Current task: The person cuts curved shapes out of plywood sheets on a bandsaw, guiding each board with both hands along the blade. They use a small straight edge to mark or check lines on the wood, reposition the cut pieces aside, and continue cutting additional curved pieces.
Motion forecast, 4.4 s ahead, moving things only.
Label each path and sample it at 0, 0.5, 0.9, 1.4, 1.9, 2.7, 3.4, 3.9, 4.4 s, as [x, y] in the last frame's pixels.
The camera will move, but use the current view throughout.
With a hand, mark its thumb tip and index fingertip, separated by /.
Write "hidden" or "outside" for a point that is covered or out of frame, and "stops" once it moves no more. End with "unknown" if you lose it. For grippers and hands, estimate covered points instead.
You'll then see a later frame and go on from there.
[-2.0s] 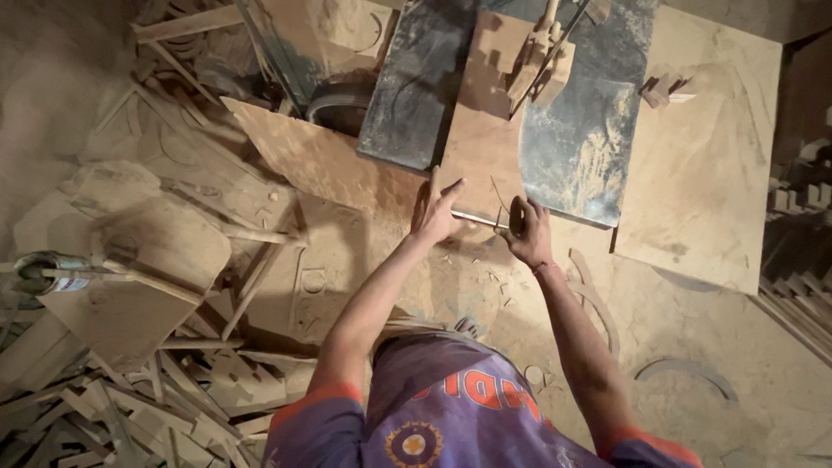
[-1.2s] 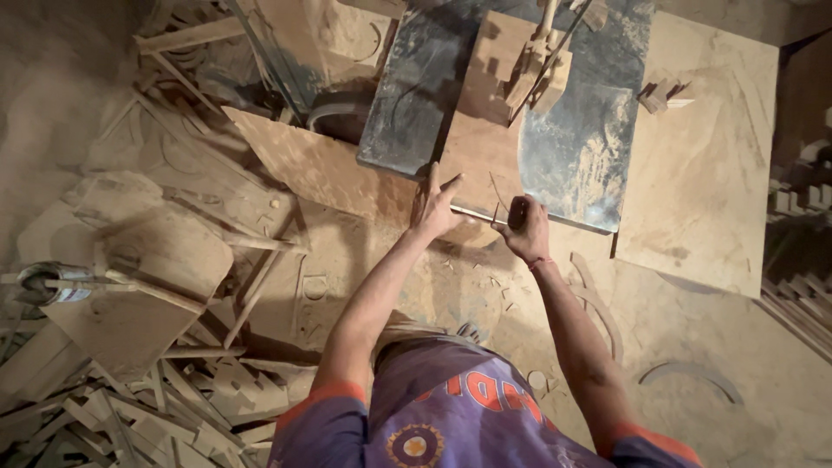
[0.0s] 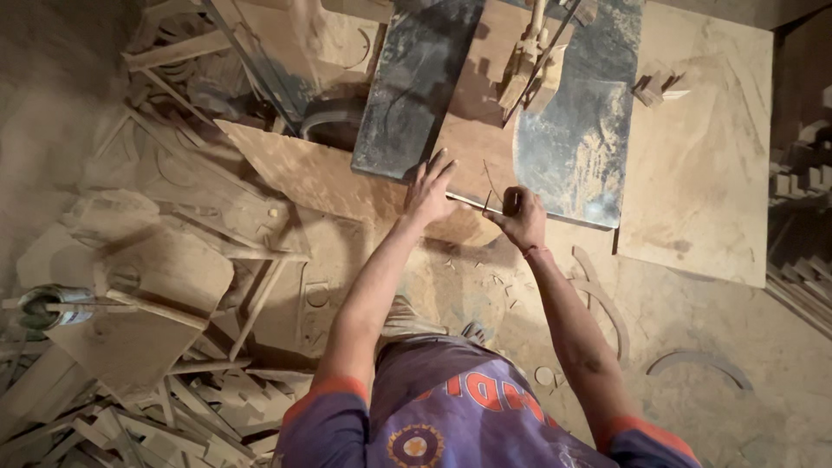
plywood board with curved cutout: [484, 109] [484, 104] [486, 99] [486, 97] [490, 91] [495, 82] [500, 75] [503, 72] [507, 70]
left hand: [465, 207]/[455, 159] [464, 202]/[456, 152] [465, 194]/[458, 145] [462, 191]/[457, 142] [462, 185]/[460, 134] [473, 191]/[466, 134] [474, 180]/[465, 124] [471, 177]/[465, 121] [471, 171]/[465, 116]
right hand: [485, 214]/[509, 196] [482, 207]/[508, 190] [481, 204]/[506, 186] [489, 202]/[506, 183] [488, 197]/[502, 186] [480, 191]/[499, 186] [477, 182]/[497, 179] [549, 185]/[553, 176] [546, 115]/[546, 112]

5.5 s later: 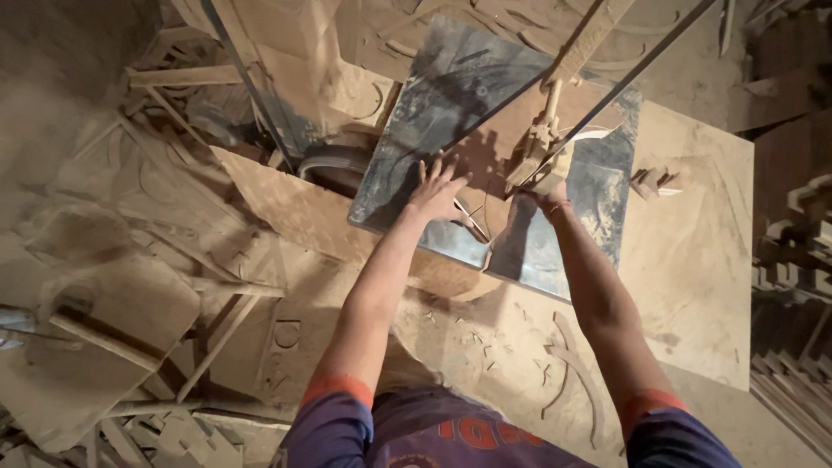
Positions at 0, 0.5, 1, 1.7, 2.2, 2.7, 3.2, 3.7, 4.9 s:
plywood board with curved cutout: [517, 137] [520, 136] [524, 134] [526, 133] [525, 133] [528, 135] [529, 134] [534, 131] [452, 155]
left hand: [470, 227]/[472, 173] [470, 224]/[473, 169] [470, 217]/[476, 164] [470, 211]/[480, 158] [470, 212]/[482, 160] [470, 203]/[486, 154] [470, 198]/[487, 153] [470, 195]/[490, 149] [435, 253]/[418, 219]
right hand: [518, 166]/[524, 147] [518, 162]/[530, 138] [518, 164]/[533, 141] [550, 137]/[540, 124] [532, 152]/[540, 133] [554, 134]/[543, 127] [556, 140]/[543, 130] [561, 135]/[545, 123] [678, 213]/[689, 202]

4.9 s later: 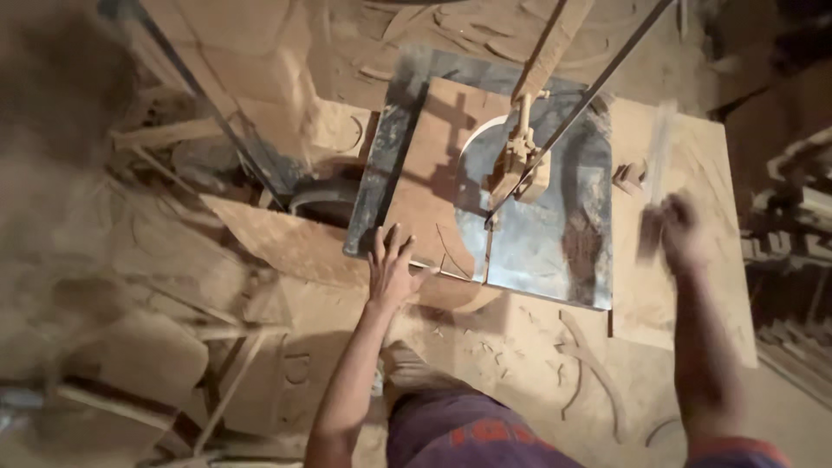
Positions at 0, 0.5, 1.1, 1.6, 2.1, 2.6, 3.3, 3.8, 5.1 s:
plywood board with curved cutout: [435, 175] [430, 186] [443, 300] [529, 352] [546, 335] [554, 324] [552, 320] [552, 318] [542, 316]
curved plywood offcut strip: [660, 162] [664, 352] hidden hidden hidden hidden hidden hidden hidden
left hand: [433, 272]/[412, 241] [397, 255]/[384, 256] [476, 393]/[468, 383] [456, 328]/[450, 322] [481, 316]/[474, 313] [487, 308]/[479, 306] [486, 306]/[478, 306] [484, 303]/[476, 303] [478, 294]/[475, 294]
right hand: [660, 204]/[669, 191] [656, 331]/[651, 331] [510, 372]/[512, 377] [642, 390]/[642, 390] [660, 357]/[650, 360] [666, 341]/[660, 360] [663, 337]/[651, 344] [663, 336]/[654, 352] [651, 350]/[645, 366]

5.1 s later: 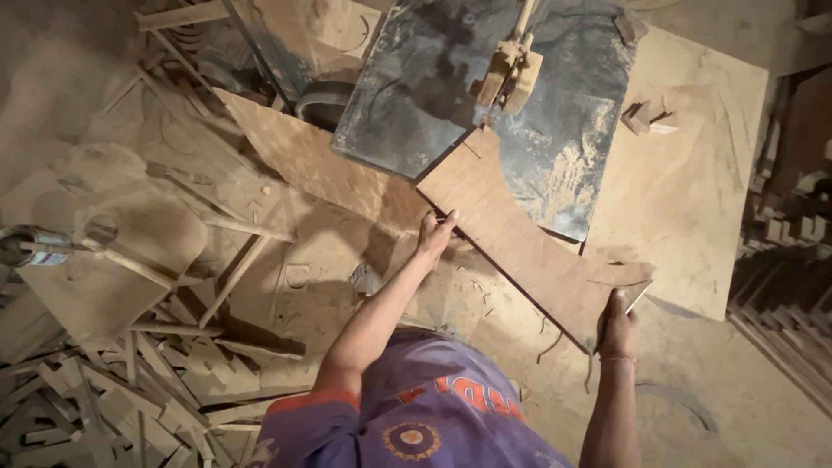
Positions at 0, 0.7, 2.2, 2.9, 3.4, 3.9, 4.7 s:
plywood board with curved cutout: [517, 242] [511, 240] [497, 231] [493, 233] [493, 229] [491, 226] [488, 222]
left hand: [457, 210]/[456, 212] [456, 199]/[456, 206] [489, 244]/[486, 246] [481, 246]/[480, 246] [477, 237]/[473, 240] [475, 230]/[470, 237] [472, 225]/[467, 231]
right hand: [619, 289]/[609, 303] [618, 286]/[607, 295] [594, 291]/[583, 294] [584, 299]/[575, 300] [578, 296]/[569, 299] [572, 293]/[563, 295] [568, 292]/[559, 294]

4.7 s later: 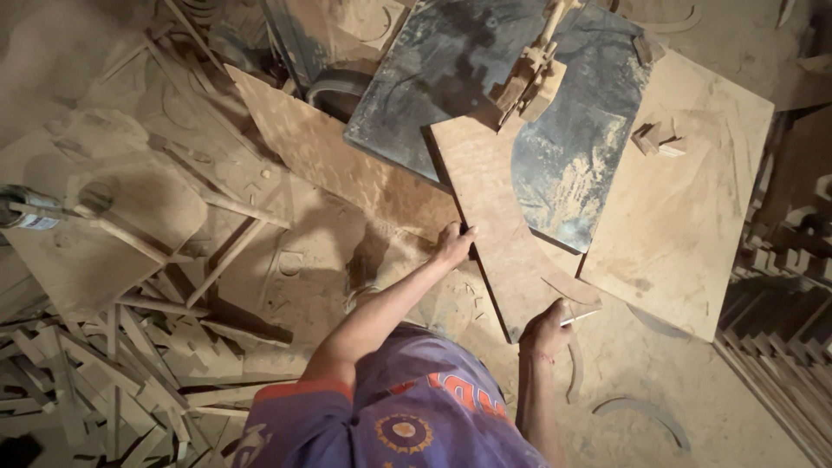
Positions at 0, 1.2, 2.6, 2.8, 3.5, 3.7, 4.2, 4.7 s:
plywood board with curved cutout: [493, 226] [492, 216] [490, 202] [490, 199] [486, 192] [485, 189] [486, 183] [486, 176]
left hand: [476, 228]/[470, 232] [495, 283]/[483, 283] [482, 265]/[473, 274] [480, 262]/[472, 273] [472, 261]/[460, 252] [481, 298]/[458, 241] [483, 300]/[472, 247] [480, 292]/[469, 240]
right hand: [565, 302]/[556, 303] [556, 294]/[542, 296] [521, 313]/[541, 257] [519, 311]/[539, 259] [505, 309]/[531, 259] [504, 307]/[528, 257] [499, 300]/[527, 251] [495, 295]/[526, 246]

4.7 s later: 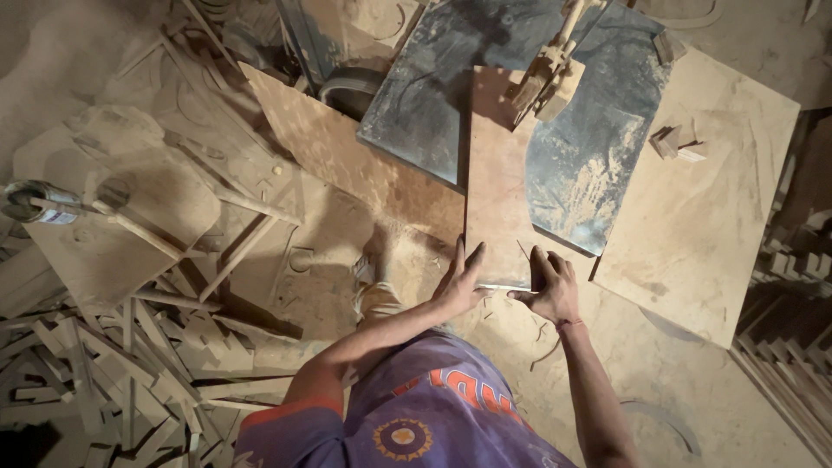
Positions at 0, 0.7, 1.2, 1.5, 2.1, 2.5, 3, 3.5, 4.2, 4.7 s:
plywood board with curved cutout: [499, 177] [497, 172] [495, 166] [497, 162] [499, 154] [499, 150] [500, 144] [501, 137] [503, 129] [504, 129]
left hand: [491, 293]/[481, 241] [478, 286]/[472, 235] [480, 282]/[470, 227] [477, 277]/[471, 223] [474, 267]/[469, 212] [476, 263]/[468, 211] [470, 248]/[468, 200] [470, 242]/[468, 194] [461, 227]/[467, 181] [461, 217]/[469, 172]
right hand: [507, 296]/[539, 248] [501, 291]/[530, 247] [497, 285]/[529, 241] [495, 280]/[528, 237] [492, 270]/[526, 230] [491, 265]/[524, 224] [488, 256]/[521, 219] [484, 249]/[519, 214] [477, 236]/[512, 209] [498, 240]/[521, 208]

